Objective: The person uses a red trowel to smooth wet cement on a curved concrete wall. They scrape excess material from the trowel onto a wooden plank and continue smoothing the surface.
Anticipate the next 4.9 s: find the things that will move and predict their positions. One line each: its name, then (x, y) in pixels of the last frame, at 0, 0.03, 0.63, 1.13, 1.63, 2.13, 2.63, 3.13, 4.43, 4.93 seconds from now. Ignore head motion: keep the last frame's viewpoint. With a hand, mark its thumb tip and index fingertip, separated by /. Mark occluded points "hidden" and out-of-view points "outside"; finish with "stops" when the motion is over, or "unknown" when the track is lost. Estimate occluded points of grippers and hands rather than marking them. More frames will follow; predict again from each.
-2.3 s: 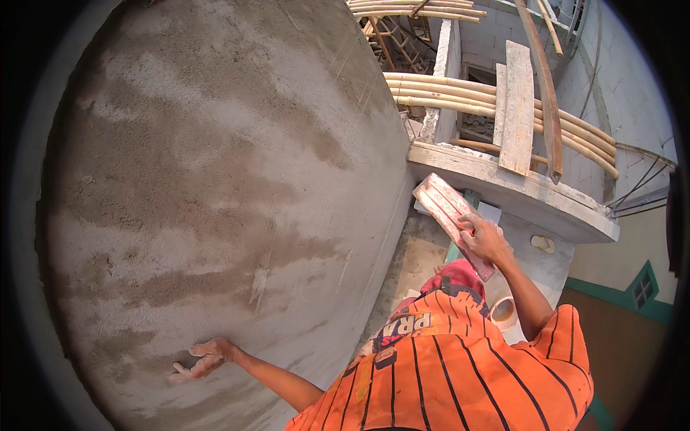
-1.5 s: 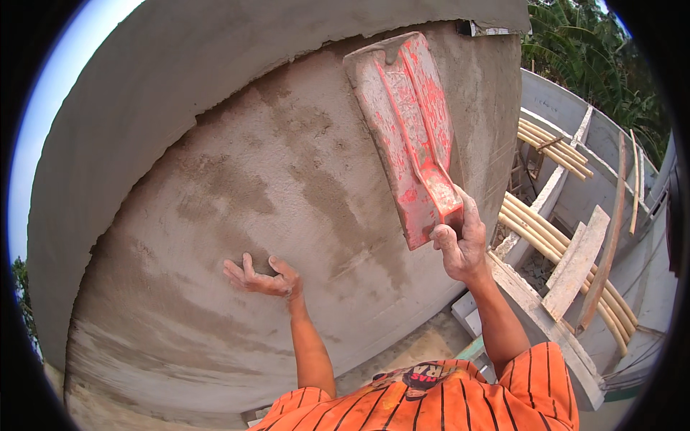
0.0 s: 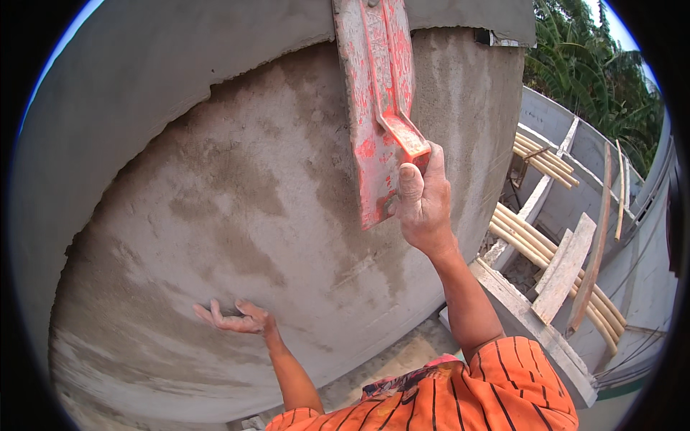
red plastering trowel: (379, 97) (380, 100) (430, 44) (361, 48) (402, 68) (379, 56) (412, 41) (518, 98) (556, 297) (574, 141)
left hand: (235, 303)/(213, 299) (235, 302)/(213, 298) (236, 302)/(215, 297) (234, 299)/(214, 296) (233, 301)/(213, 296) (232, 303)/(212, 298) (235, 302)/(216, 298) (234, 296)/(215, 294) (442, 166)/(434, 149) (507, 116)/(511, 105)
right hand: (409, 144)/(412, 131) (413, 142)/(416, 128) (447, 63)/(440, 67) (381, 77)/(394, 73) (441, 86)/(437, 83) (422, 84)/(423, 78) (444, 62)/(443, 65) (543, 108)/(529, 109) (557, 298)/(556, 303) (575, 151)/(575, 154)

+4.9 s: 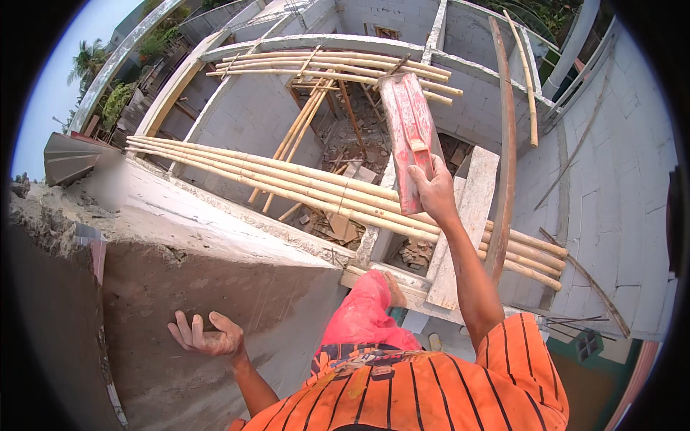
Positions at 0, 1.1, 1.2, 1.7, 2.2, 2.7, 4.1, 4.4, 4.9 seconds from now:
red plastering trowel: (411, 140) (344, 182) (337, 175) (290, 175) (324, 206) (344, 245) (176, 318) (80, 261) hidden
left hand: (208, 318)/(197, 316) (321, 249)/(317, 245) (334, 230)/(336, 231) (323, 175)/(327, 171) (328, 214)/(330, 208) (353, 243)/(347, 243) (194, 295)/(207, 336) (111, 228)/(99, 306) unknown
right hand: (411, 171)/(416, 163) (362, 195)/(359, 180) (360, 189)/(352, 175) (312, 142)/(292, 145) unknown

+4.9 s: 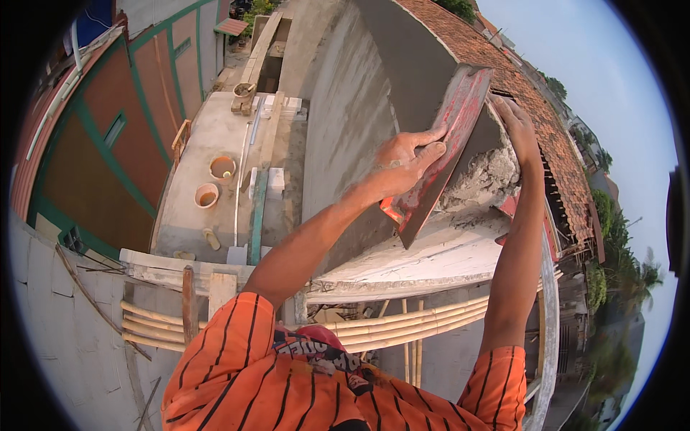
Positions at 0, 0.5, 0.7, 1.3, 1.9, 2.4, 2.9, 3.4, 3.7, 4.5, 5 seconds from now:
red plastering trowel: (442, 151) (449, 127) (469, 169) (448, 131) (466, 181) (403, 160) (420, 138) (423, 205) (477, 153) (452, 179) (472, 178)
left hand: (443, 157)/(442, 135) (458, 128)/(452, 108) (460, 175)/(459, 149) (452, 127)/(448, 107) (460, 193)/(457, 166) (417, 152)/(414, 142) (429, 138)/(423, 127) (418, 200)/(413, 179) (458, 168)/(458, 142) (427, 203)/(439, 177) (445, 205)/(458, 177)
right hand: (498, 97)/(491, 97) (498, 100)/(490, 98) (501, 110)/(496, 107) (501, 103)/(496, 99) (505, 113)/(500, 111) (500, 101)/(496, 98) (499, 99)/(496, 96) (499, 99)/(497, 96) (504, 107)/(499, 102) (496, 99)/(494, 96) (502, 105)/(500, 102)

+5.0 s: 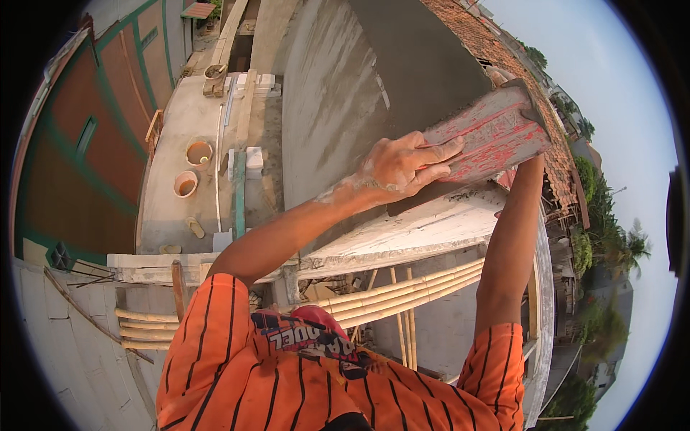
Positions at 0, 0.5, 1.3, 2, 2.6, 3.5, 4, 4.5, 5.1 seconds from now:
red plastering trowel: (469, 149) (398, 125) (408, 90) (424, 146) (405, 118) (420, 192) (431, 170) (431, 132) (425, 69)
left hand: (441, 177)/(454, 148) (403, 128)/(396, 114) (420, 85)/(414, 72) (426, 129)/(419, 111) (410, 105)/(409, 107) (419, 187)/(416, 165) (431, 171)/(431, 151) (429, 130)/(426, 111) (428, 63)/(422, 50)

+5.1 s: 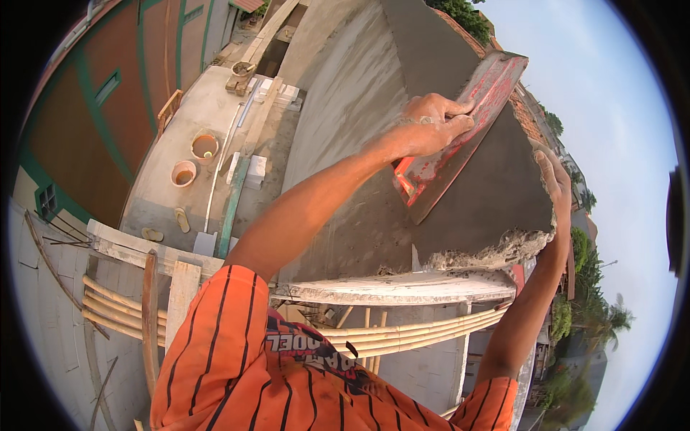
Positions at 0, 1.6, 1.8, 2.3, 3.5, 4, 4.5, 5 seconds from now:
red plastering trowel: (464, 135) (455, 146) (434, 53) (450, 55) (430, 85) (417, 90) (421, 94) (416, 66)
left hand: (470, 129)/(465, 111) (449, 152)/(446, 140) (443, 43)/(441, 38) (451, 54)/(452, 51) (432, 75)/(432, 69) (419, 81)/(420, 77) (419, 87)/(420, 82) (419, 51)/(419, 59)
right hand: (538, 153)/(527, 147) (541, 158)/(530, 154) (542, 149)/(532, 150) (545, 146)/(535, 150) (545, 152)/(540, 159) (547, 156)/(540, 160) (549, 162)/(545, 166) (548, 161)/(547, 172)

